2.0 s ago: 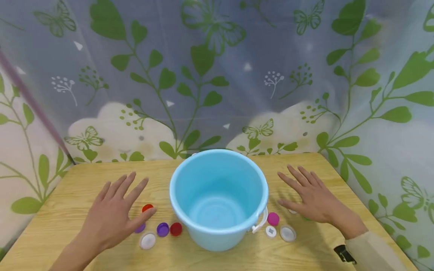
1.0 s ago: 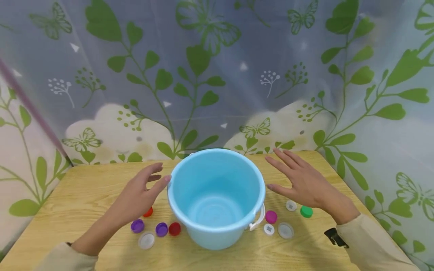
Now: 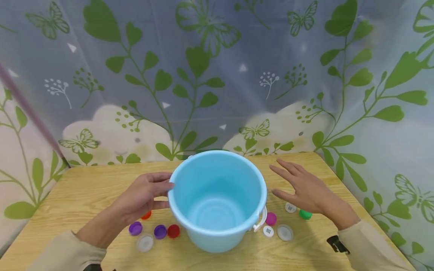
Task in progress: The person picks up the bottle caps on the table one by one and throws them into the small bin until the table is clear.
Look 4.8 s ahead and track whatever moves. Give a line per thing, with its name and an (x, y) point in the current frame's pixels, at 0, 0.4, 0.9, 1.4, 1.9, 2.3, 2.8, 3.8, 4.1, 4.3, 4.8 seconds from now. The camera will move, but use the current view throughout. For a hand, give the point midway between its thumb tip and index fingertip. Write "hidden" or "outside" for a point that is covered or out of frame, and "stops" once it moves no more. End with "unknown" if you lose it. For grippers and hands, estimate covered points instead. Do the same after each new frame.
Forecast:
green bottle cap: (305, 215) (305, 215) (305, 212) (302, 201) (289, 178) (259, 164) (224, 172) (219, 188) (213, 217) stops
right hand: (269, 177) (294, 203) (298, 212) (296, 200) (284, 177) (256, 164) (222, 172) (218, 187) (218, 183) (228, 166) (277, 182)

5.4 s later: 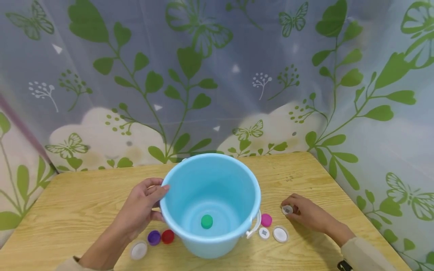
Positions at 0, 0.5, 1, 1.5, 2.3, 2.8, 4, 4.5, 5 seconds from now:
small white bottle cap: (287, 209) (287, 209) (283, 175) (237, 166) (218, 189) (219, 198) (215, 206) stops
right hand: (280, 207) (279, 206) (276, 173) (234, 167) (215, 189) (217, 193) (239, 207) stops

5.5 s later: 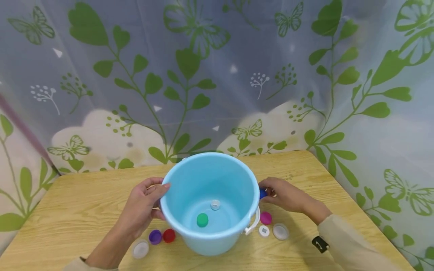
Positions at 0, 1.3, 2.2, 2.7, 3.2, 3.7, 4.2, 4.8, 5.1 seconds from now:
blue bottle cap: (262, 193) (219, 181) (218, 228) stops
right hand: (256, 193) (217, 181) (216, 187) (235, 166) (261, 179) (261, 207) (259, 217) stops

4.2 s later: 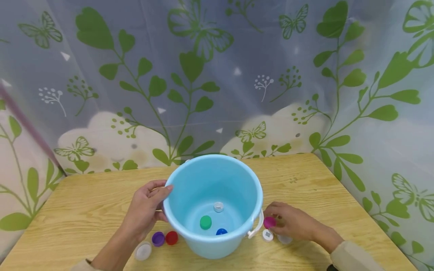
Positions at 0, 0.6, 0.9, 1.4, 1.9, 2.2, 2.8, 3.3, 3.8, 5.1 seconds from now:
pink bottle cap: (269, 222) (271, 222) (271, 223) (272, 219) (275, 178) (256, 168) (221, 172) (213, 179) (214, 188) (231, 219)
right hand: (263, 220) (263, 222) (263, 222) (265, 216) (267, 178) (250, 170) (218, 172) (210, 180) (210, 190) (224, 160)

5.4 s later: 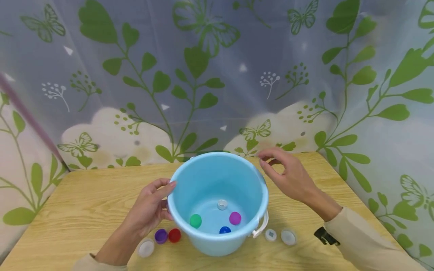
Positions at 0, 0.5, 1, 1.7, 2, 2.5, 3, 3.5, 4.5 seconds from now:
wide translucent white cap: (288, 237) (288, 237) (288, 237) (289, 239) (291, 227) (286, 179) (248, 167) (215, 185) (223, 216)
right hand: (257, 160) (281, 212) (278, 232) (279, 234) (281, 222) (279, 176) (243, 166) (212, 182) (213, 188)

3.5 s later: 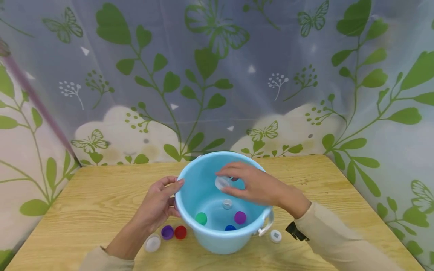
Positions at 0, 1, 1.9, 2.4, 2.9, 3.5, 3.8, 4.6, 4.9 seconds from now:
wide translucent white cap: (223, 183) (230, 214) stops
white cap with printed code: (276, 236) (276, 236) (276, 236) (276, 236) (278, 238) (287, 214) (292, 177) (223, 170) (211, 184)
right hand: (219, 181) (220, 187) (275, 194) (269, 234) (271, 235) (279, 210) (285, 176) (220, 171) (208, 184)

